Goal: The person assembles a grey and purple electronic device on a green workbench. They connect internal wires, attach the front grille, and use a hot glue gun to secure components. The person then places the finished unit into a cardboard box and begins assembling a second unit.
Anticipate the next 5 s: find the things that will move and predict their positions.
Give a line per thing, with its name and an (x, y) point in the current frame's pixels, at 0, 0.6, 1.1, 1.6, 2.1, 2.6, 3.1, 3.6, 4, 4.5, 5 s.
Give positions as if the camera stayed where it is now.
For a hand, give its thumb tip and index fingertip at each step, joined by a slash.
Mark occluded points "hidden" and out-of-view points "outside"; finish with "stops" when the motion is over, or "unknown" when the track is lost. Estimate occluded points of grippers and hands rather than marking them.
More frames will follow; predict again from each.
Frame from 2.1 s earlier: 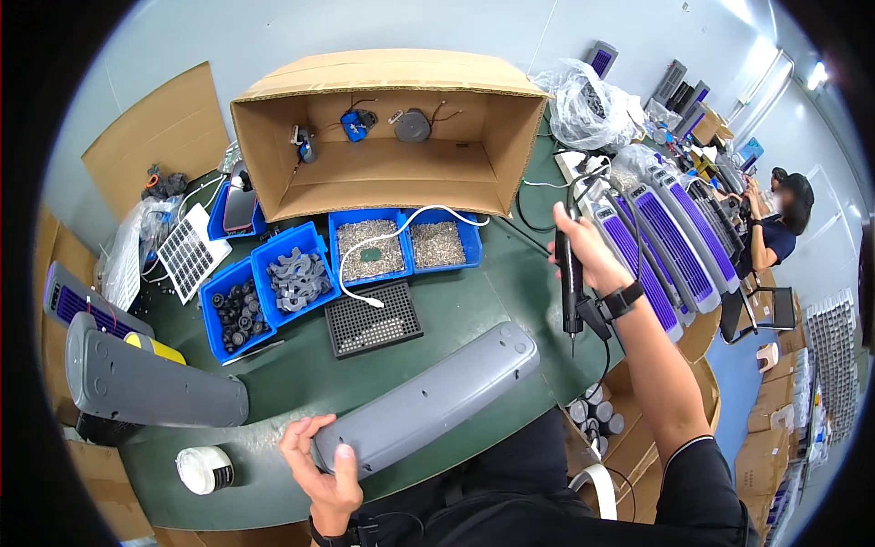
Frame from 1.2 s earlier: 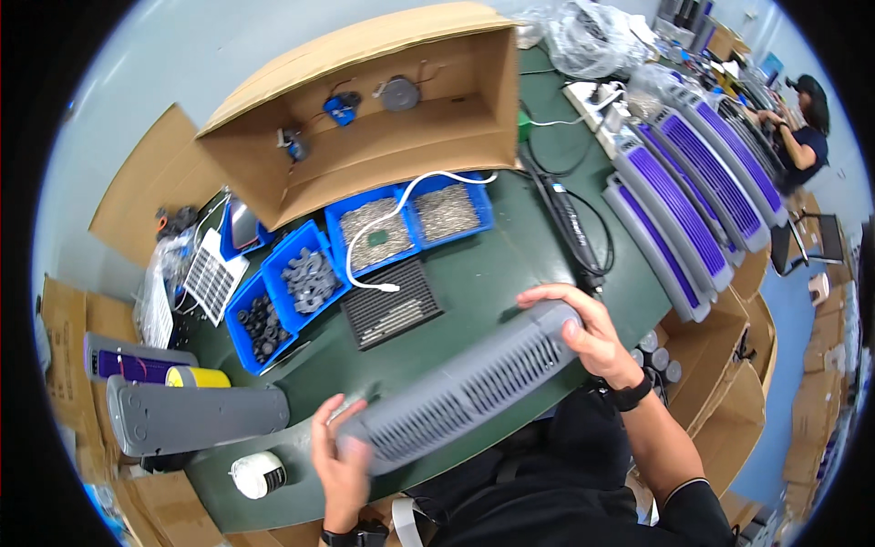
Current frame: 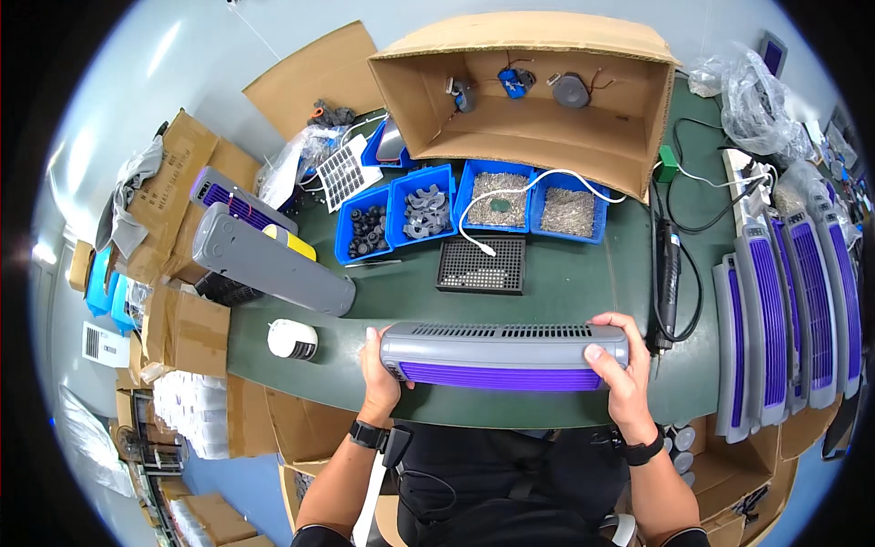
assembled grey and purple tower fan: (503, 356) (672, 505) (747, 464) (688, 466) (683, 476) hidden hidden hidden hidden hidden hidden
grey fan rear housing with rotor and wires: (273, 267) (273, 267) (273, 267) (273, 267) (273, 267) (273, 267) (273, 267) (307, 305) (466, 342) (521, 346) (451, 357)
grey front panel with purple grille: (839, 287) (839, 287) (839, 287) (839, 287) (839, 287) (839, 287) (839, 287) (839, 287) (840, 290) (848, 284) (707, 447)
left hand: (366, 327)/(408, 330) (502, 442)/(530, 415) (501, 369)/(505, 360) (482, 358)/(475, 356) (488, 365)/(483, 349) (487, 400)/(487, 391) (257, 283)/(212, 261) (247, 290)/(204, 247) (379, 349)/(352, 293) (422, 359)/(399, 309) (577, 481)/(609, 450)
right hand: (589, 351)/(599, 321) outside/(782, 468) (748, 471)/(770, 460) (687, 463)/(700, 456) (693, 465)/(697, 465) (709, 459)/(712, 463) (661, 476)/(673, 474) (821, 385)/(833, 379) (854, 370)/(855, 378) unknown

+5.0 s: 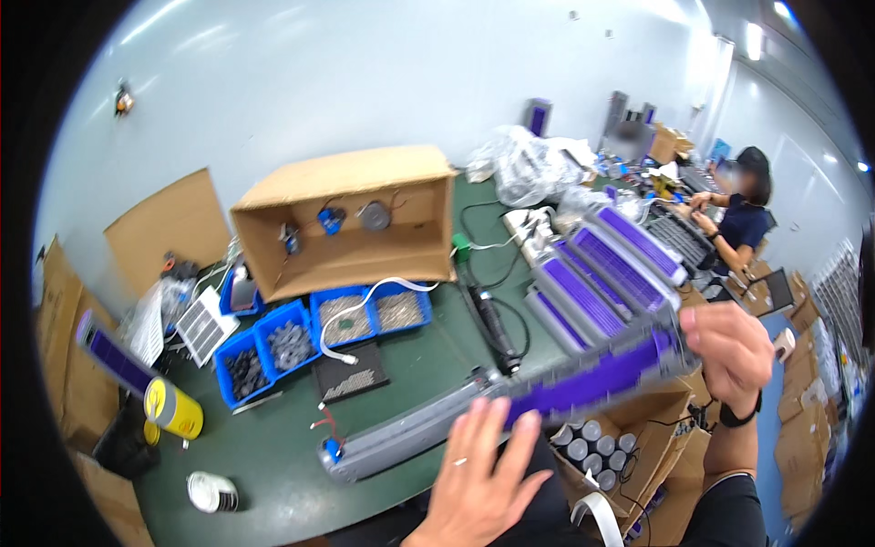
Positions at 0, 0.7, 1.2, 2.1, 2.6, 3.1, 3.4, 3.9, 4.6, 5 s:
grey front panel with purple grille: (591, 380) (402, 318) (454, 328) (490, 365) (495, 380) (500, 397) (503, 405) (505, 409) (491, 392) (490, 404)
left hand: (526, 465)/(526, 414) (337, 437)/(322, 414) (336, 430)/(339, 428) (368, 482)/(373, 478) (391, 464)/(400, 469) (402, 461)/(403, 469) (401, 459)/(402, 470) (401, 457)/(403, 466) (390, 456)/(397, 461) (389, 460)/(386, 454)
right hand: (695, 340)/(698, 338) (444, 432)/(408, 392) (397, 445)/(391, 355) (409, 490)/(397, 395) (417, 488)/(408, 387) (411, 497)/(402, 393) (410, 500)/(399, 399) (405, 497)/(396, 401) (405, 492)/(399, 391) (408, 499)/(400, 396)

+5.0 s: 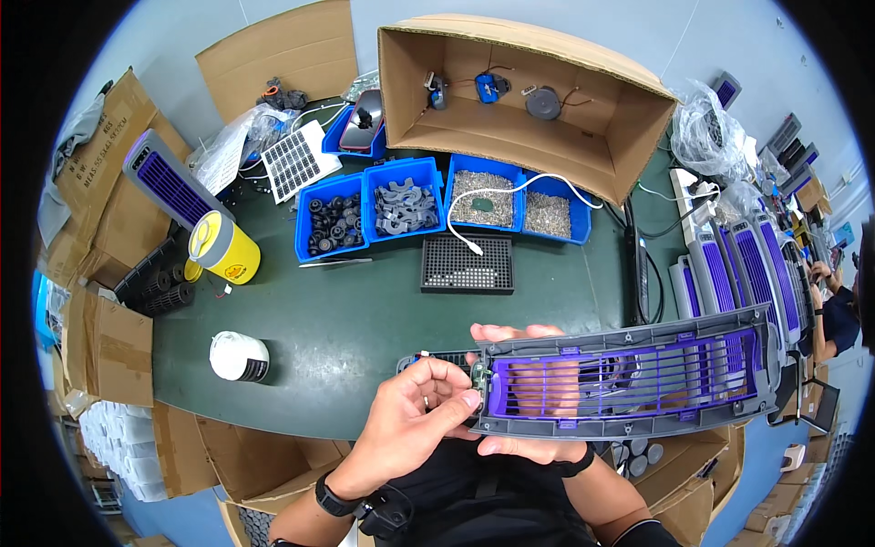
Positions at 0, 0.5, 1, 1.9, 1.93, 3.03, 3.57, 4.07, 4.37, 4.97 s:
grey front panel with purple grille: (626, 379) (626, 383) (626, 382) (622, 383) (622, 383) (554, 484) (612, 442) (616, 409) (613, 384) (609, 343)
left hand: (473, 396)/(469, 385) (472, 393)/(461, 382) (473, 393)/(461, 371) (430, 362)/(434, 351) (430, 363)/(434, 351) (446, 401)/(444, 395) (428, 371)/(444, 364) (438, 403)/(454, 382) (430, 382)/(440, 375) (416, 352)/(421, 342)
right hand: (481, 456)/(530, 328) (480, 454)/(531, 328) (480, 454)/(530, 330) (472, 447)/(525, 327) (472, 447)/(525, 327) (434, 440)/(473, 381) (454, 433)/(498, 349) (469, 438)/(511, 335) (470, 437)/(509, 331) (480, 423)/(508, 312)

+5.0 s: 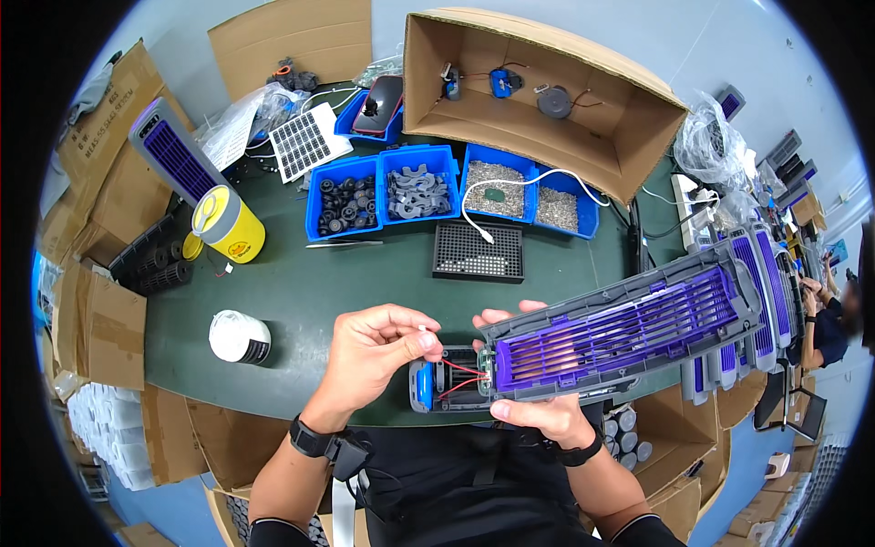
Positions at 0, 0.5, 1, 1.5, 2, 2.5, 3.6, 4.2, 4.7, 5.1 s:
grey front panel with purple grille: (619, 331) (617, 329) (616, 329) (618, 331) (617, 330) (616, 329) (624, 339) (629, 357) (606, 417) (542, 256)
left hand: (430, 335)/(435, 326) (459, 340)/(463, 330) (465, 367)/(461, 357) (451, 358)/(458, 353) (432, 337)/(442, 358) (440, 373)/(441, 378) (459, 368)/(470, 366) (480, 367)/(474, 360) (553, 435)/(578, 394) (495, 354)/(469, 316)
right hand: (493, 407)/(522, 298) (498, 412)/(520, 302) (499, 411)/(523, 303) (501, 412)/(523, 303) (502, 413)/(522, 303) (502, 413)/(521, 305) (497, 428)/(518, 317) (488, 430)/(518, 326) (526, 388)/(495, 336) (519, 355)/(514, 284)

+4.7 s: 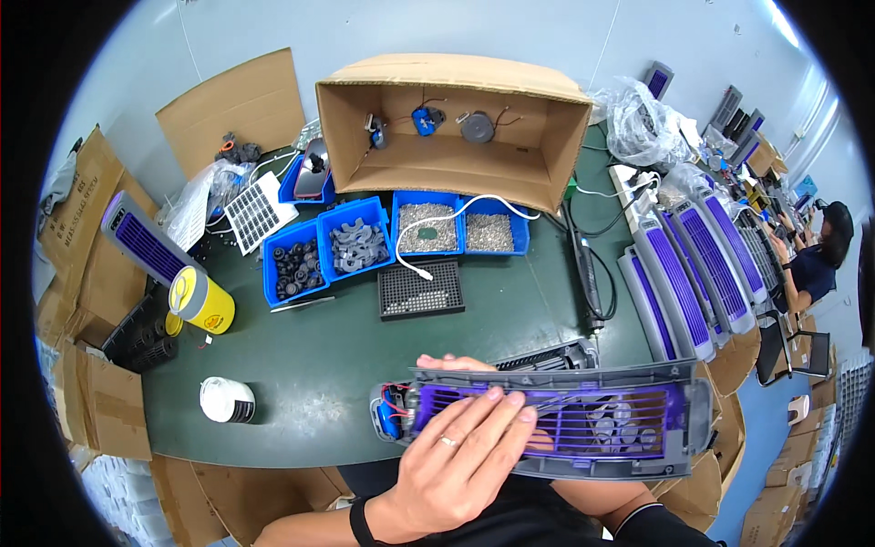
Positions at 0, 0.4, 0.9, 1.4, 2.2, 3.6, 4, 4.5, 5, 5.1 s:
grey front panel with purple grille: (554, 421) (445, 289) (473, 384) (482, 367) (478, 363) (471, 369) (474, 369) (477, 371) (473, 385) (470, 384)
white charging cable: (447, 217) (447, 217) (447, 217) (452, 216) (552, 270) (564, 281) (588, 272) (451, 231) stops
left hand: (505, 446)/(511, 405) (417, 382)/(391, 353) (471, 401)/(461, 380) (496, 382)/(469, 360) (493, 379)/(464, 356) (497, 380)/(468, 363) (497, 379)/(467, 360) (499, 386)/(468, 369) (495, 400)/(464, 381) (494, 401)/(463, 381)
right hand: (471, 407)/(437, 365) (477, 377)/(453, 314) (567, 491)/(533, 442) (436, 277)/(427, 277) (570, 346)/(570, 337) (578, 359)/(577, 351) (556, 329)/(553, 322) (563, 349)/(569, 336) (547, 368)/(554, 358) (545, 367)/(552, 359)

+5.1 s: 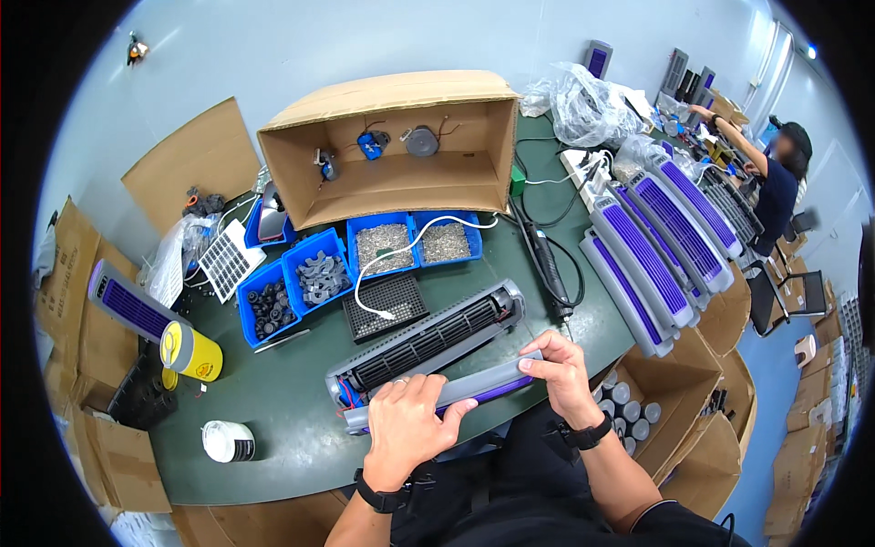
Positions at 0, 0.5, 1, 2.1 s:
left hand: (474, 404)/(441, 390) (473, 408)/(440, 393) (473, 407)/(439, 393) (454, 366)/(436, 301)
right hand: (521, 363)/(526, 354) (521, 371)/(514, 359) (523, 371)/(512, 364) (522, 379)/(516, 373)

